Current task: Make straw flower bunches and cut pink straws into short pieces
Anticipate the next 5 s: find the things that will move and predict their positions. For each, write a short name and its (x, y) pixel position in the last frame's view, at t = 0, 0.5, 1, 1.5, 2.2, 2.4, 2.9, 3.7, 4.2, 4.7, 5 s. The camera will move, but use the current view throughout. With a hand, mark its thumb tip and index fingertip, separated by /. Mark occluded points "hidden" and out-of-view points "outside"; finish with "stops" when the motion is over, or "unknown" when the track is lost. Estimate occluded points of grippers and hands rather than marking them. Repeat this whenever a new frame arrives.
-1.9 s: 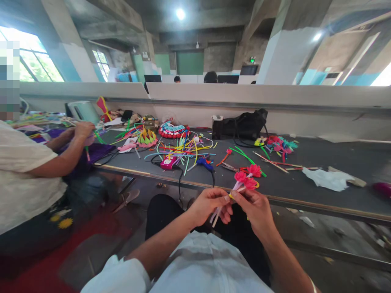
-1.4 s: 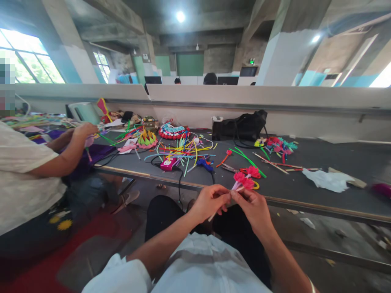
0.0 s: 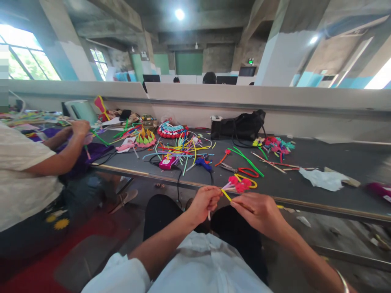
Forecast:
pink straw flower bunch: (232, 186) (252, 220) (231, 192) (244, 211) (229, 190) (248, 225) (227, 207) (226, 233) (228, 199) (232, 205) (228, 204)
yellow pipe cleaner: (228, 197) (232, 210) (227, 198) (228, 208) (222, 201) (227, 215) (221, 211) (221, 226) (221, 210) (221, 213) (221, 215)
left hand: (222, 193)/(221, 196) (232, 220)/(228, 221) (222, 197)/(222, 201) (226, 216)/(222, 218) (216, 197)/(213, 203) (226, 221)/(221, 224) (217, 211)/(218, 217) (216, 232)/(216, 239) (214, 207)/(215, 213) (220, 213)/(221, 220) (218, 207)/(219, 213)
right hand: (233, 205)/(231, 208) (230, 204)/(230, 206) (233, 204)/(229, 205) (228, 204)/(227, 206) (227, 209)/(223, 210) (228, 210)/(225, 213) (228, 216)/(223, 217) (223, 223)/(222, 227) (226, 217)/(222, 218) unknown

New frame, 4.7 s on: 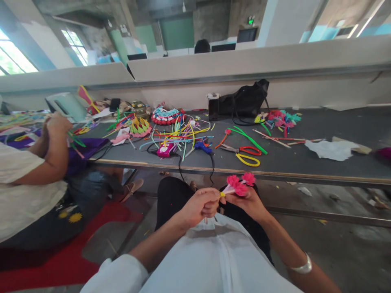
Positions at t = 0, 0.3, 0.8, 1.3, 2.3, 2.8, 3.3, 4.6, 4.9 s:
pink straw flower bunch: (233, 187) (229, 186) (232, 188) (235, 201) (232, 201) (233, 203) (233, 201) (225, 195) (225, 194)
yellow pipe cleaner: (222, 196) (222, 197) (225, 194) (234, 179) (247, 176) (231, 178) (233, 186) (256, 207) (252, 202)
left hand: (221, 196)/(222, 203) (219, 191)/(220, 195) (221, 198)/(224, 200) (224, 200)/(225, 205) (222, 202)/(224, 206) (223, 203)/(225, 208) (225, 204)/(226, 209) (218, 198)/(219, 201) (218, 198)/(218, 202)

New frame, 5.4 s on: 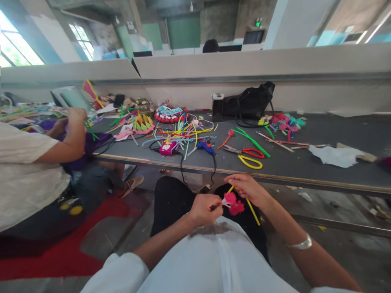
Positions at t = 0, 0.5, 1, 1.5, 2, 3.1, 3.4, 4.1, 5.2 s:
pink straw flower bunch: (229, 203) (220, 186) (223, 187) (225, 188) (230, 198) (224, 194) (227, 197) (230, 200) (234, 204)
yellow pipe cleaner: (246, 198) (219, 192) (218, 200) (221, 201) (223, 203) (222, 201) (223, 205) hidden (227, 207)
left hand: (219, 207)/(217, 213) (216, 192)/(215, 197) (217, 192)/(211, 195) (219, 190)/(216, 195) (223, 195)/(219, 202) (225, 199)/(220, 205) (222, 197)/(215, 201) (224, 197)/(217, 201) (228, 213)/(225, 216)
right hand: (228, 180)/(226, 182) (223, 195)/(218, 195) (224, 209)/(216, 203) (226, 207)/(221, 208) (225, 205)/(223, 209) (225, 204)/(223, 209) (227, 217)/(221, 214) unknown

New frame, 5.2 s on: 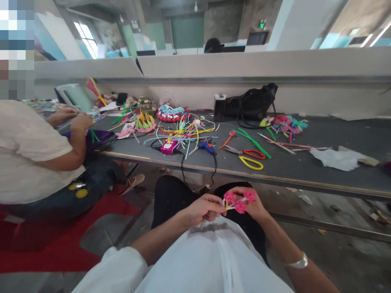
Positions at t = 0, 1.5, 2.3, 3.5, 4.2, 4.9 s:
pink straw flower bunch: (235, 203) (225, 192) (221, 202) (224, 191) (229, 211) (230, 202)
yellow pipe cleaner: (227, 206) (221, 192) hidden (223, 193) (224, 210) (235, 199)
left hand: (228, 212)/(225, 215) (221, 195)/(218, 197) (225, 201)/(220, 204) (221, 193)/(218, 194) (222, 212)/(217, 211) (232, 201)/(229, 205)
right hand: (230, 197)/(228, 197) (226, 209)/(228, 211) (225, 198)/(220, 196) (230, 198)/(223, 192) (227, 206)/(225, 201) (242, 203)/(241, 205)

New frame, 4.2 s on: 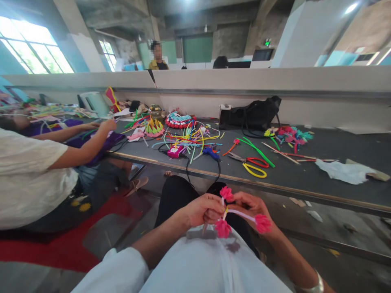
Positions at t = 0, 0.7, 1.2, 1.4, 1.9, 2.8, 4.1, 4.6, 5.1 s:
pink straw flower bunch: (231, 212) (232, 204) (234, 197) (237, 206) (234, 203) (237, 209) (234, 205) stops
yellow pipe cleaner: (225, 212) (236, 200) (232, 199) (235, 202) (235, 202) (235, 202) hidden (237, 202) (235, 203)
left hand: (224, 213)/(219, 212) (233, 202)/(231, 206) (229, 200)/(225, 201) (231, 209)/(228, 210) (240, 198)/(233, 203) (234, 208)/(234, 213) (234, 206)/(234, 212) (233, 203)/(233, 208) (232, 203)/(233, 208)
right hand: (229, 208)/(227, 204) (243, 205)/(243, 206) (239, 203)/(236, 206) (237, 194)/(235, 198) (244, 196)/(244, 200) (236, 200)/(235, 201) unknown

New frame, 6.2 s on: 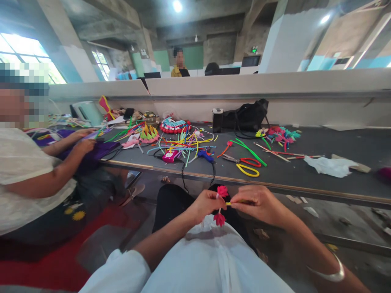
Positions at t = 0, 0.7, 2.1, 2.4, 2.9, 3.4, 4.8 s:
pink straw flower bunch: (221, 204) (227, 217) (230, 219) (219, 205) (223, 205) (226, 214) (214, 138)
yellow pipe cleaner: (229, 203) (228, 209) (232, 210) (232, 206) (228, 204) (231, 208) (216, 137)
left hand: (228, 206)/(227, 209) (227, 217)/(227, 221) (231, 221)/(231, 225) (227, 205)/(228, 209) (225, 206)/(227, 211) (231, 216)/(228, 218) (216, 139)/(215, 142)
right hand: (233, 205)/(231, 209) (229, 203)/(228, 203) (231, 201)/(230, 202) (237, 210)/(235, 213) (233, 204)/(232, 206) (232, 203)/(232, 205) (222, 136)/(219, 141)

